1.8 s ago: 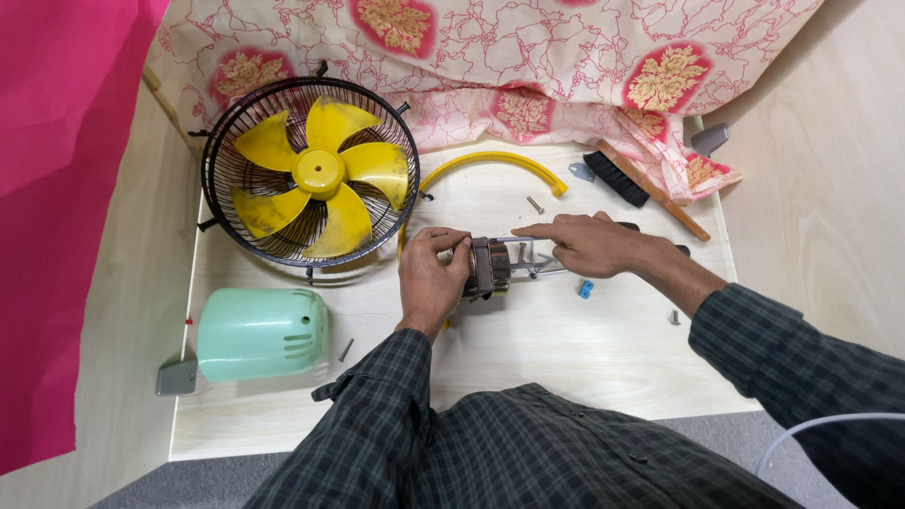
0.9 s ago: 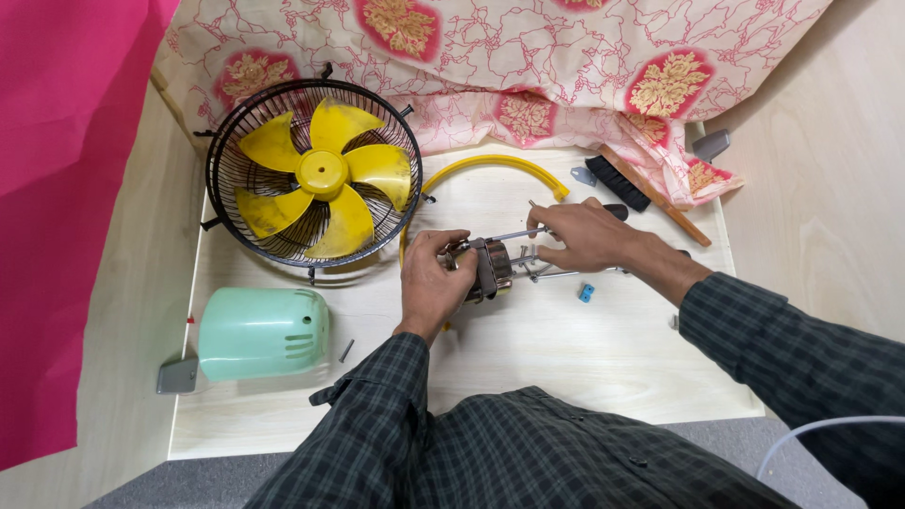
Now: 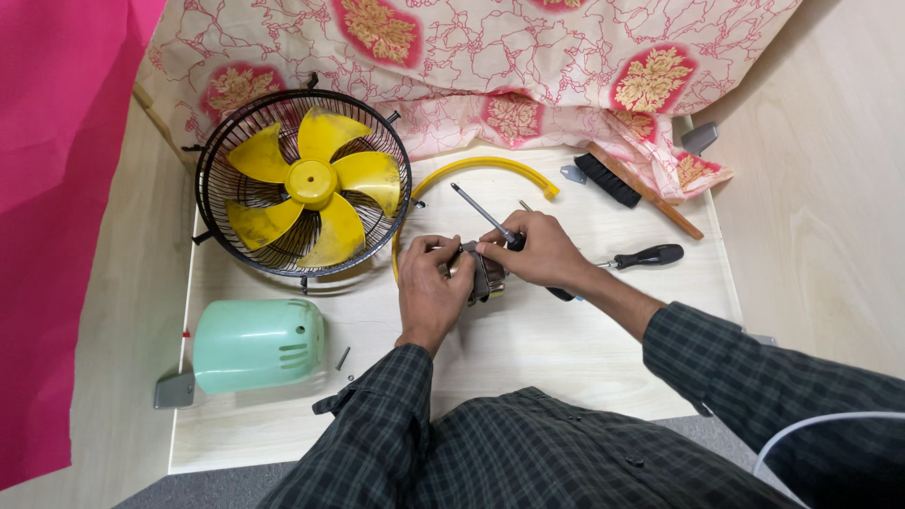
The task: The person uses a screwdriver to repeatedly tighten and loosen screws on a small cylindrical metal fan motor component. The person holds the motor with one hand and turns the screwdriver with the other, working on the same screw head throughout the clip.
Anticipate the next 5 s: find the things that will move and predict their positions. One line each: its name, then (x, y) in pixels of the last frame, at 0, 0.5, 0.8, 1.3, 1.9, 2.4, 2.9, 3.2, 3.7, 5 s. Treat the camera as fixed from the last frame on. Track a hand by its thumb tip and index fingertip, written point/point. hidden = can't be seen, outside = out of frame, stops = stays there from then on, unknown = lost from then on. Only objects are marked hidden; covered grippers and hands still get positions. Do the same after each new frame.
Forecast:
black-handled screwdriver: (515, 242) (513, 252) (511, 254) (513, 256) (512, 253) (512, 254) (509, 254) (511, 254) (507, 253) (513, 261)
left hand: (469, 259)/(458, 244) (456, 261)/(454, 244) (454, 255)/(452, 250) (457, 254)/(450, 248) (453, 247)/(451, 249) (458, 253)/(458, 242) stops

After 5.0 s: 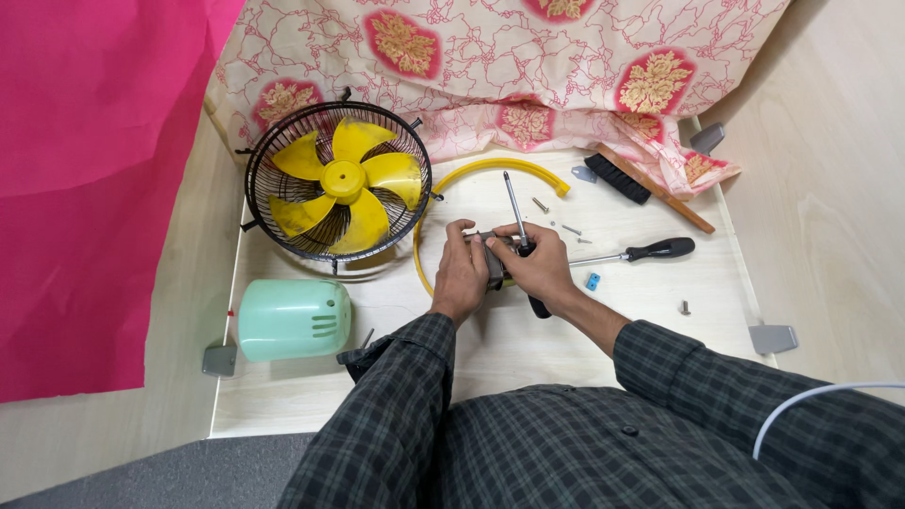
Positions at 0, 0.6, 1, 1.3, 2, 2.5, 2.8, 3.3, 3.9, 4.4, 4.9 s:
black-handled screwdriver: (525, 246) (529, 245) (526, 246) (526, 247) (535, 244) (581, 239) (577, 246) (578, 248) (577, 258) (575, 246) (577, 240)
left hand: (476, 237)/(470, 224) (476, 240)/(466, 228) (474, 241)/(469, 230) (477, 241)/(471, 230) (478, 242)/(471, 238) (515, 259)/(483, 237) (514, 259)/(480, 240) (515, 261)/(481, 241) (515, 262)/(483, 243) (514, 258)/(482, 240) (516, 260)/(479, 236)
right hand: (491, 243)/(494, 238) (491, 246)/(499, 236) (491, 250)/(495, 241) (492, 248)/(497, 239) (488, 244)/(500, 235) (577, 247)/(559, 246) (566, 249)/(557, 242) (561, 249)/(550, 250) (561, 262)/(542, 253) (561, 258)/(539, 238) (583, 253)/(558, 229)

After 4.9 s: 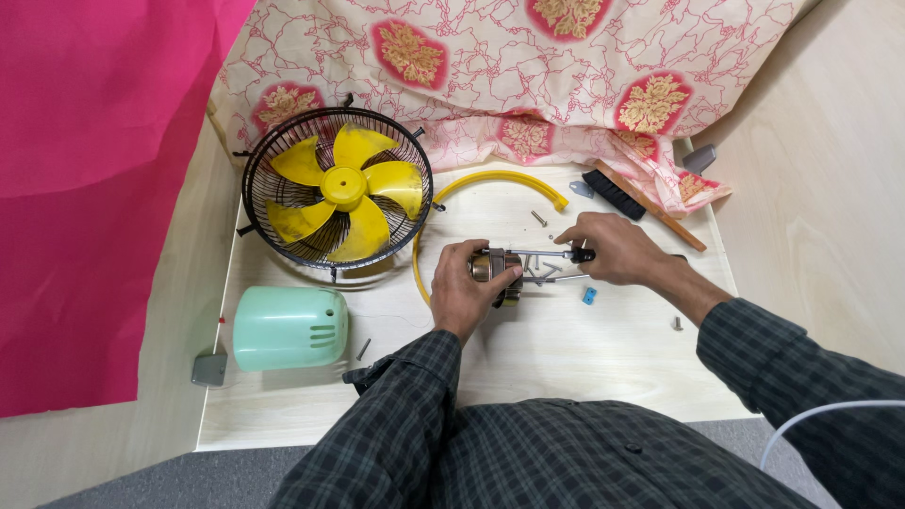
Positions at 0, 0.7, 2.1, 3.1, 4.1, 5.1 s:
black-handled screwdriver: (580, 254) (575, 242) (528, 248) (583, 248) stops
left hand: (521, 273)/(484, 248) (520, 274)/(484, 249) (490, 262)/(471, 237) (507, 267)/(481, 249) stops
right hand: (586, 268)/(561, 243) (585, 256)/(556, 240) (499, 257)/(501, 257) (580, 264)/(568, 242) stops

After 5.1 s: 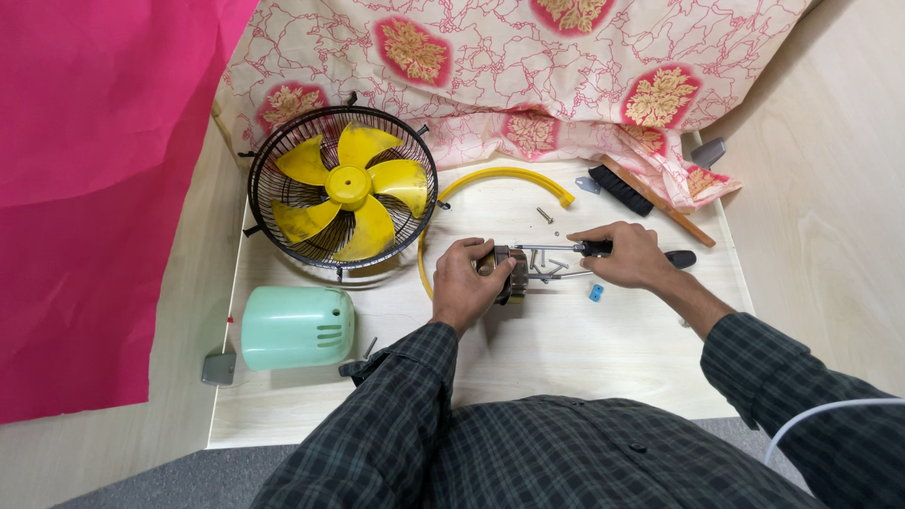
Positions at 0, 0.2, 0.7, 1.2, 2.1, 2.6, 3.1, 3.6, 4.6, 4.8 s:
black-handled screwdriver: (587, 247) (586, 247) (584, 264) (564, 353) (619, 253) (540, 246) stops
left hand: (512, 265)/(489, 249) (512, 266)/(489, 249) (513, 266)/(488, 250) (514, 266)/(490, 248) (515, 266)/(488, 251) (502, 261)/(490, 249) (493, 263)/(492, 252) (489, 252)/(483, 247) (490, 240)/(486, 245) (485, 242)/(485, 246)
right hand: (585, 266)/(571, 240) (584, 266)/(571, 241) (597, 248)/(572, 231) (582, 317)/(602, 301) (592, 258)/(597, 271) (511, 256)/(514, 255) (509, 252)/(508, 254) stops

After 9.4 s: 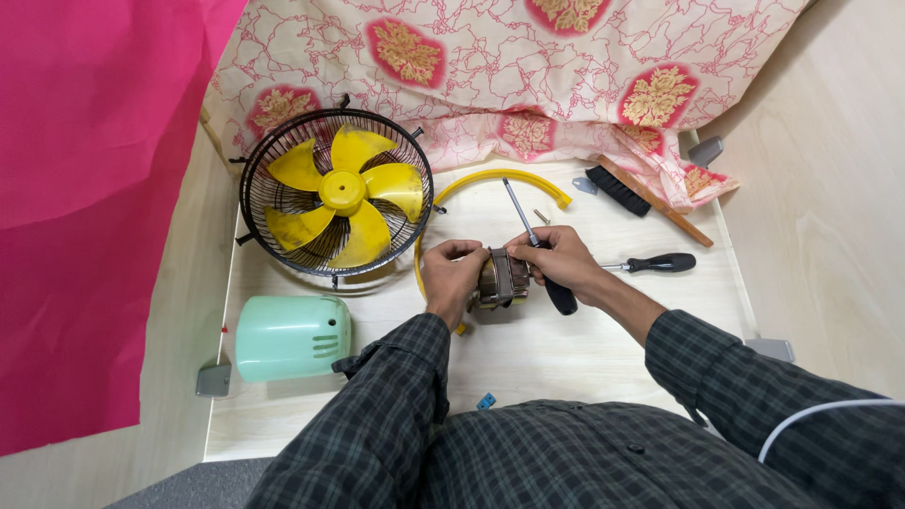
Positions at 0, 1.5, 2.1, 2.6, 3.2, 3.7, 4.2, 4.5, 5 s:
metal fan motor: (499, 277) (500, 269) (497, 253) (507, 258) stops
black-handled screwdriver: (537, 245) (563, 263) (572, 247) (596, 249) (590, 283) (588, 275) (586, 274) (585, 271) (590, 265)
left hand: (484, 251)/(479, 249) (529, 282)/(470, 252) (523, 265)/(477, 240) (536, 279)/(488, 241) (525, 293)/(490, 232) (515, 289)/(493, 229) (500, 288)/(496, 277) stops
right hand: (511, 249)/(507, 253) (543, 280)/(545, 278) (547, 265)/(544, 252) (585, 262)/(576, 250) (572, 288)/(574, 293) (562, 281)/(569, 283) (561, 281)/(567, 281) (566, 280)/(569, 279) (583, 283)/(572, 265)

